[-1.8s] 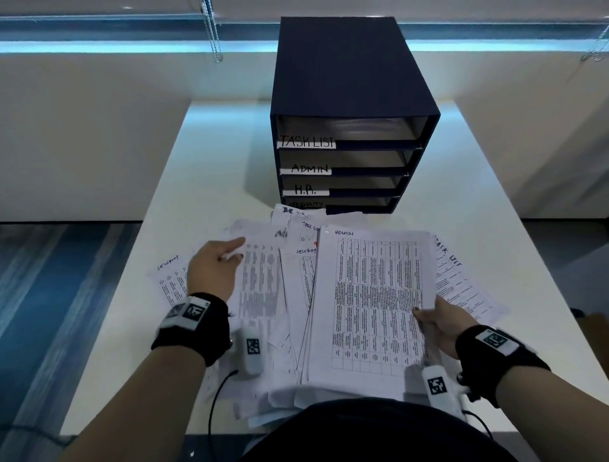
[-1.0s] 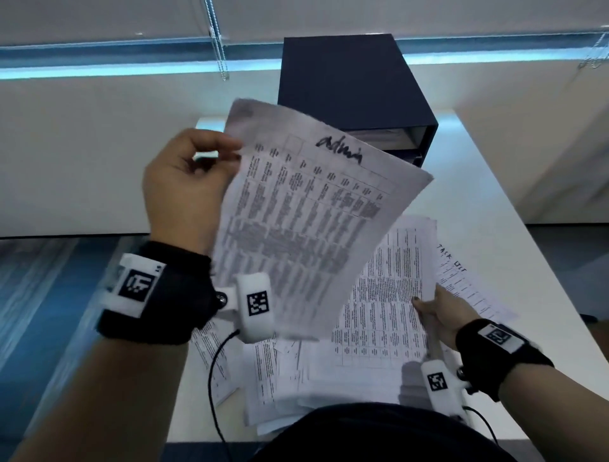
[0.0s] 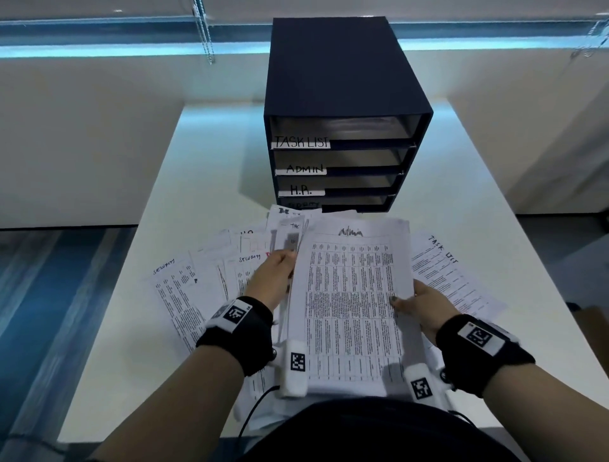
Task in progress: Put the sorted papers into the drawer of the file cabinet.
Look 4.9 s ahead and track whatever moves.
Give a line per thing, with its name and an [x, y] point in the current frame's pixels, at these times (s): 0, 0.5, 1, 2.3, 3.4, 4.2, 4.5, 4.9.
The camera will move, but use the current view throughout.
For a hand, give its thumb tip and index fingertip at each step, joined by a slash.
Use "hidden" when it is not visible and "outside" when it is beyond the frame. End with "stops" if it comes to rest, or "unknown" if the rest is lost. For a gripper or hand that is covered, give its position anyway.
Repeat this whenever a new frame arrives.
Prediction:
stack of admin papers: [352, 307] [367, 312] [369, 313] [358, 313] [361, 313] stops
sheet headed lowercase admin: [352, 307] [367, 312] [369, 313] [358, 313] [361, 313] stops
sheet headed uppercase ADMIN: hidden hidden hidden hidden [247, 274] [257, 264] [250, 230] [244, 142]
loose pile of unsorted papers: [266, 324] [291, 289] [297, 288] [281, 290] [283, 291] [279, 297] [283, 347] [283, 347]
left hand: [296, 250]/[303, 256] [291, 275]/[292, 269] [299, 279]/[306, 274] [282, 284]/[275, 274] [266, 279]/[262, 287] [260, 277]/[269, 291] [227, 240]/[228, 228] [184, 142]/[174, 144]
right hand: [389, 302]/[391, 285] [403, 310]/[405, 297] [406, 311]/[406, 297] [399, 310]/[400, 298] [396, 311]/[399, 298] [396, 311]/[398, 298] [399, 311]/[401, 299] [403, 303]/[405, 289]

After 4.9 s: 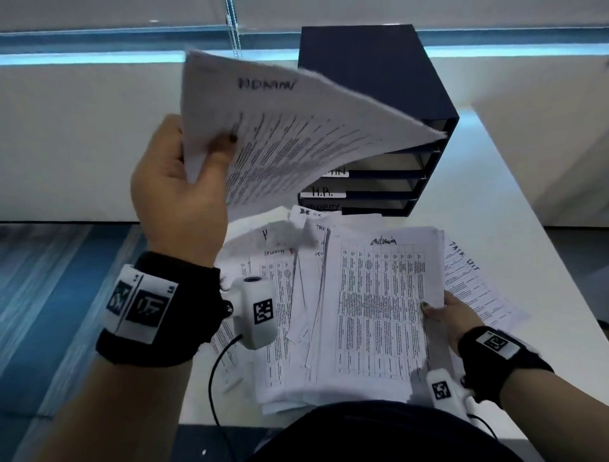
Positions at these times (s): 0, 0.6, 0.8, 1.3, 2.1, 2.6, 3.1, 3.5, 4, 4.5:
stack of admin papers: [379, 312] [373, 284] [348, 288] [318, 249] [351, 248] [357, 261] [353, 253] [367, 198] [361, 216] [355, 231]
sheet headed uppercase ADMIN: [281, 138] [340, 282] [348, 288] hidden hidden hidden hidden hidden hidden hidden
left hand: [225, 137]/[219, 138] [291, 225]/[284, 217] [301, 237]/[273, 218] [268, 230]/[250, 227] [275, 274]/[264, 265] [284, 274]/[275, 256] [275, 244]/[270, 239] [288, 242]/[285, 229] [288, 263]/[290, 248] [295, 271]/[296, 254]
right hand: [420, 307]/[422, 293] [404, 279]/[401, 261] [404, 280]/[391, 263] [406, 282]/[398, 281] [440, 257]/[433, 242] [431, 266]/[430, 250] [438, 243]/[435, 230] [412, 251]/[421, 238] [412, 232]/[418, 214] [395, 246]/[394, 229]

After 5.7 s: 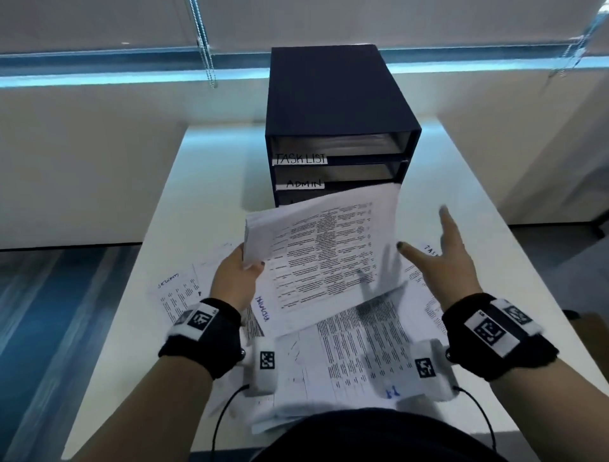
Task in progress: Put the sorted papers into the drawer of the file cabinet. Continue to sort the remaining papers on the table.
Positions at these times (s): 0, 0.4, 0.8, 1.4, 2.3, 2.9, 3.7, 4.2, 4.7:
stack of admin papers: [325, 255] [349, 283] [358, 282] [346, 227] [337, 174] [342, 174] [342, 174] hidden hidden
stack of security papers: [362, 343] [362, 343] [362, 343] [362, 343] [362, 343] [362, 343] [349, 311] [371, 324] [385, 295]
left hand: [260, 259]/[259, 241] [287, 245]/[298, 226] [280, 238]/[279, 232] [304, 250]/[312, 251] [301, 179]/[301, 176] [297, 203]/[299, 187] [296, 295]/[292, 290] [315, 308]/[308, 298] [326, 262]/[328, 253]
right hand: [399, 244]/[443, 206] [389, 238]/[387, 238] [395, 250]/[392, 259] [386, 207]/[392, 219] [374, 179]/[373, 170] [364, 191]/[360, 185] [391, 301]/[391, 293] [399, 303]/[396, 298] [409, 273]/[417, 253]

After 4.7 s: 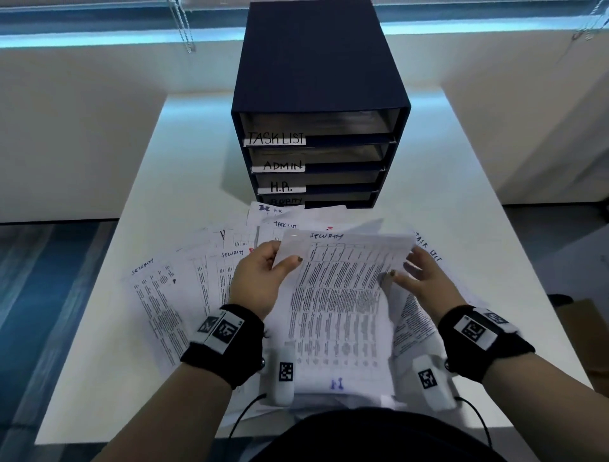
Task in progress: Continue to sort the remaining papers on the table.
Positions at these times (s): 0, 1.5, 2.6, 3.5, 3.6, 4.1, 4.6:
stack of security papers: [341, 310] [395, 305] [377, 305] [357, 308] [357, 308] [347, 290] [339, 310]
security sheet with red mark: [226, 276] [226, 276] [246, 311] [182, 250] [171, 231] [275, 307] [300, 321]
loose pile of unsorted papers: [266, 305] [294, 310] [239, 346] stops
left hand: [296, 256]/[298, 247] [286, 304]/[282, 315] [230, 286]/[207, 275] [128, 213]/[131, 214] [105, 196]/[103, 196] [231, 250]/[236, 247] [261, 273]/[269, 276]
right hand: [386, 269]/[400, 243] [426, 302]/[430, 306] [410, 296]/[411, 298] [385, 300]/[388, 303] [386, 299]/[387, 298] [368, 289]/[360, 277] [365, 306]/[371, 306]

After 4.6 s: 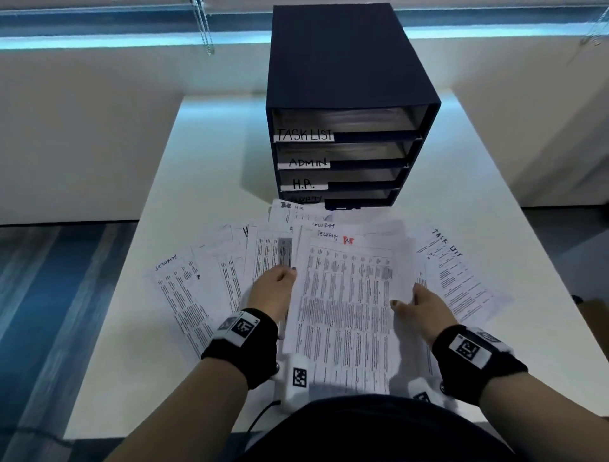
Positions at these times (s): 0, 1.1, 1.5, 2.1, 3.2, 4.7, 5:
stack of security papers: [357, 310] [374, 316] [373, 317] [373, 317] [371, 315] [371, 307] [369, 312]
security sheet with red mark: [344, 310] [371, 316] [370, 317] [370, 317] [369, 315] hidden hidden
printed sheet headed security: hidden hidden hidden [275, 268] [259, 235] [367, 307] [367, 312]
loose pile of unsorted papers: [266, 262] [295, 301] [291, 302] [299, 302] [293, 299] [293, 299] [293, 289]
left hand: [292, 267]/[298, 271] [289, 273]/[301, 274] [278, 280]/[244, 262] [283, 260]/[276, 264] [217, 207]/[222, 210] [269, 262]/[269, 256] [256, 259]/[262, 262]
right hand: [393, 301]/[399, 301] [426, 302]/[428, 317] [424, 303]/[425, 314] [423, 303]/[420, 310] [426, 302]/[422, 302] [417, 292]/[415, 282] [418, 302]/[418, 308]

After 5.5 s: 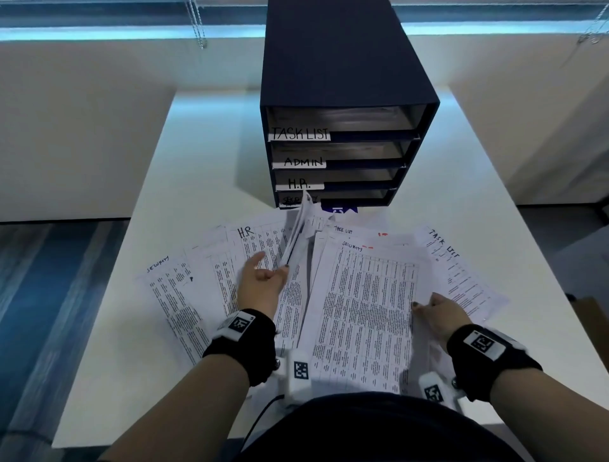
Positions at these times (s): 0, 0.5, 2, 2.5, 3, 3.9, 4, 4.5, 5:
stack of security papers: [365, 314] [364, 315] [360, 316] [358, 318] [360, 319] [359, 318] [360, 319] [360, 317] [366, 301]
printed sheet headed security: [365, 314] [364, 315] [360, 316] [358, 318] [360, 319] [359, 318] [360, 319] [360, 317] [362, 302]
printed sheet headed security: hidden hidden hidden hidden [243, 262] [233, 259] [228, 249] [199, 195] [274, 186]
loose pile of unsorted papers: [290, 291] [287, 294] [279, 303] [267, 305] [274, 308] [272, 301] [266, 308] stops
left hand: [282, 262]/[270, 253] [273, 271]/[232, 263] [243, 262]/[264, 271] [229, 284]/[223, 289] [244, 277]/[251, 280] [231, 276]/[235, 292] [225, 269]/[228, 284] [139, 177]/[150, 182] [168, 140]/[171, 151]
right hand: [412, 305]/[415, 311] [408, 303]/[413, 309] [409, 303]/[409, 307] [409, 306]/[408, 307] [409, 306]/[410, 307] [408, 305]/[408, 306] [408, 305]/[409, 306] [416, 300]/[412, 295] [402, 269]/[401, 258]

